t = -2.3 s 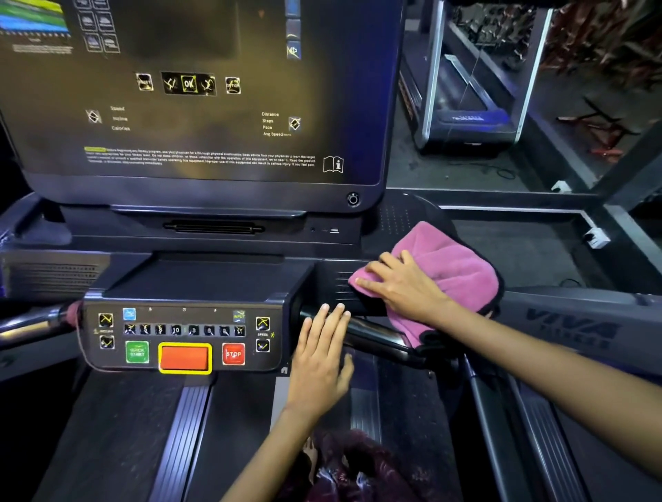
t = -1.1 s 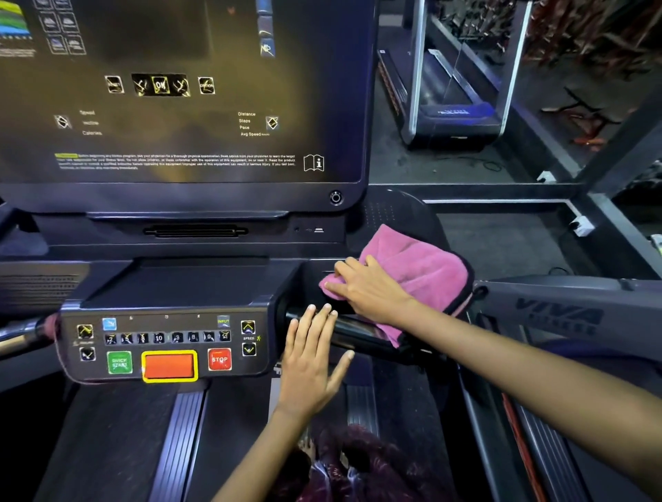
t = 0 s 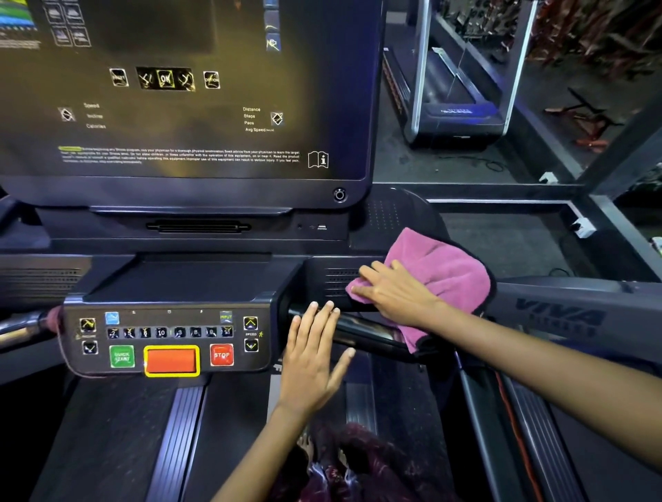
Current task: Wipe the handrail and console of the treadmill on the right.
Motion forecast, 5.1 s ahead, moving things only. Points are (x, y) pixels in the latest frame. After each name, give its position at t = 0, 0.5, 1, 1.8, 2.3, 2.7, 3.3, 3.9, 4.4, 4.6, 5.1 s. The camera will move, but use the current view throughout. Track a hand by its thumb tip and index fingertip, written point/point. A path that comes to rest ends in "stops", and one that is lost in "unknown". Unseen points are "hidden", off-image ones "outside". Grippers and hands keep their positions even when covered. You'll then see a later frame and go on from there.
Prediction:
pink microfiber cloth: (431, 279) (439, 279) (436, 278) (449, 274) (452, 280) (467, 288) (462, 270) (444, 274) (440, 276) (462, 282) (491, 373)
right hand: (387, 308)/(367, 300) (400, 306)/(379, 300) (390, 312)/(388, 311) (402, 284)/(391, 288) (403, 280)/(399, 280) (418, 267)/(414, 264) (427, 291)/(419, 295) (407, 309)/(402, 304) (399, 311)/(396, 307) (429, 323)/(419, 304) (425, 344)/(425, 334)

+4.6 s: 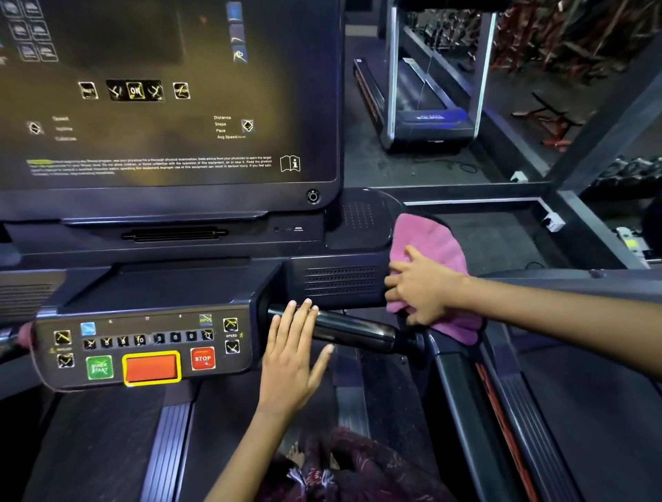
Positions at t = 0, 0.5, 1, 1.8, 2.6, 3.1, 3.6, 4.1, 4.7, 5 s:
pink microfiber cloth: (434, 273) (464, 357) (390, 345) (333, 315) (329, 314) (357, 331) (360, 330) (363, 328) (362, 336) (365, 358)
left hand: (329, 336)/(312, 303) (330, 337)/(311, 303) (323, 348)/(308, 303) (314, 376)/(297, 348) (316, 378)/(297, 329) (292, 351)/(282, 323) (284, 339)/(277, 297) (276, 343)/(267, 293) (276, 348)/(270, 298) (276, 349)/(269, 298)
right hand: (406, 315)/(396, 298) (402, 334)/(403, 325) (332, 303)/(335, 301) (293, 280)/(299, 284) (283, 291)/(275, 279) (318, 311)/(304, 303) (325, 312)/(306, 310) (299, 314)/(295, 294) (306, 338)/(293, 305) (310, 324)/(313, 301)

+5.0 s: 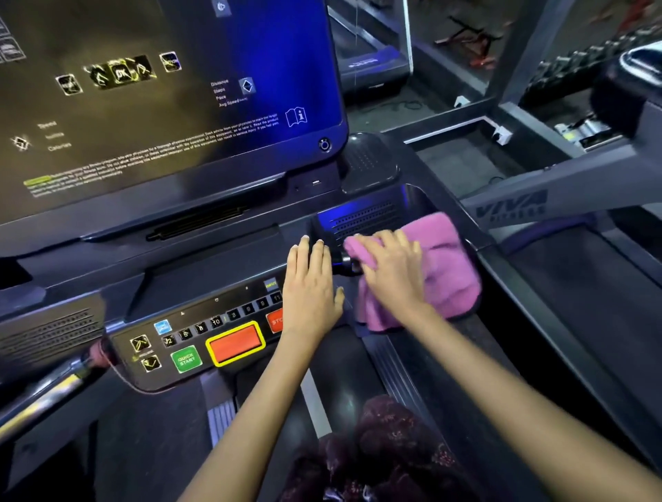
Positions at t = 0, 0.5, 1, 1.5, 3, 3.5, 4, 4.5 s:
pink microfiber cloth: (422, 271) (409, 292) (417, 307) (426, 307) (402, 300) (381, 320) (357, 327) (408, 322)
right hand: (365, 259)/(356, 241) (378, 262)/(379, 246) (416, 259)/(424, 263) (427, 246)/(437, 248) (436, 275)/(435, 271) (404, 282)/(399, 281) (359, 289)/(358, 288) (429, 283)/(426, 279)

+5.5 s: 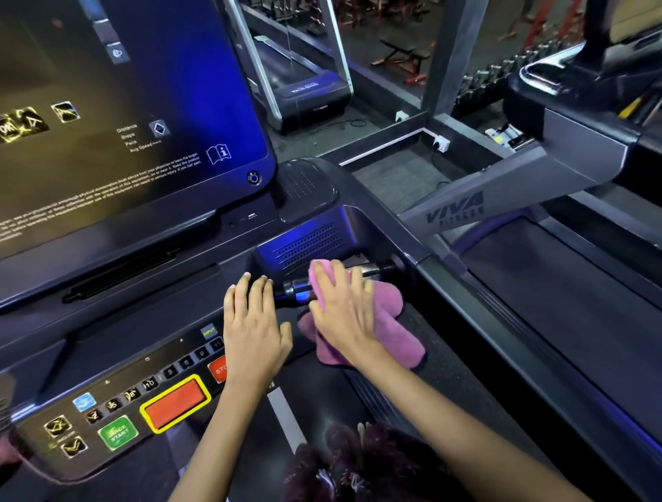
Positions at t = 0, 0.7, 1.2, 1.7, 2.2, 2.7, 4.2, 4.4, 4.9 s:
pink microfiber cloth: (364, 316) (374, 327) (388, 389) (496, 501) (485, 414) (473, 392) (487, 421) (521, 464) (556, 500)
left hand: (280, 323)/(261, 290) (281, 322)/(276, 281) (282, 323)/(276, 284) (316, 342)/(307, 283) (398, 314)/(413, 262) (407, 293)/(438, 256) (447, 311)/(433, 259) (453, 310)/(433, 259) (473, 366)/(503, 326)
right hand: (315, 304)/(321, 266) (343, 308)/(348, 268) (363, 354)/(368, 313) (456, 463)/(469, 413) (455, 361)/(446, 329) (450, 346)/(440, 317) (488, 371)/(480, 343) (512, 411)/(503, 377) (563, 448)/(547, 409)

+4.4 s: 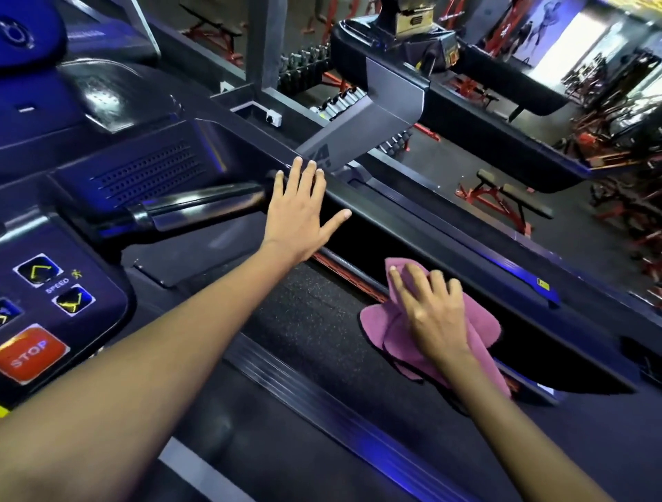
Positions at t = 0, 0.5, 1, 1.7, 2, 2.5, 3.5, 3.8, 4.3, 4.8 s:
pink microfiber cloth: (432, 326) (460, 341) (484, 355) (532, 397) (523, 385) (553, 399) (475, 349) (428, 317) (353, 262) (325, 236)
left hand: (349, 209)/(317, 167) (374, 264)/(392, 217) (387, 264)/(389, 219) (450, 302)/(453, 260) (455, 298)/(448, 259) (456, 295)/(450, 258) (300, 246)/(280, 183) (290, 243)/(272, 180) (284, 234)/(270, 175) (277, 235)/(274, 177)
right hand: (416, 285)/(401, 261) (454, 301)/(439, 272) (483, 318)/(470, 286) (508, 358)/(494, 328) (520, 344)/(504, 317) (568, 381)/(555, 331) (486, 282)/(466, 264) (438, 257)/(421, 249) (360, 206)/(346, 203) (319, 180)/(304, 179)

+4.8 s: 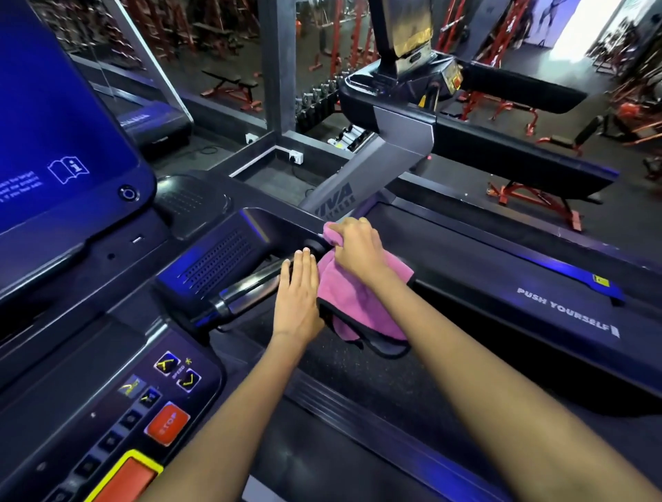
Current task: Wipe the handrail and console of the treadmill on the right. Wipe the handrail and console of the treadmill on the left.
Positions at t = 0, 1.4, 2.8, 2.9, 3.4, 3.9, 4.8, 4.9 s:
pink microfiber cloth: (360, 292) (559, 417) outside (554, 496) outside outside hidden hidden
left hand: (320, 295)/(311, 249) (525, 397)/(518, 357) (585, 411)/(568, 417) (556, 408)/(545, 427) (331, 448)/(345, 473) outside unknown
right hand: (348, 245)/(336, 247) (579, 359)/(564, 335) (605, 436)/(609, 402) (567, 423)/(577, 391) outside/(333, 424) outside unknown

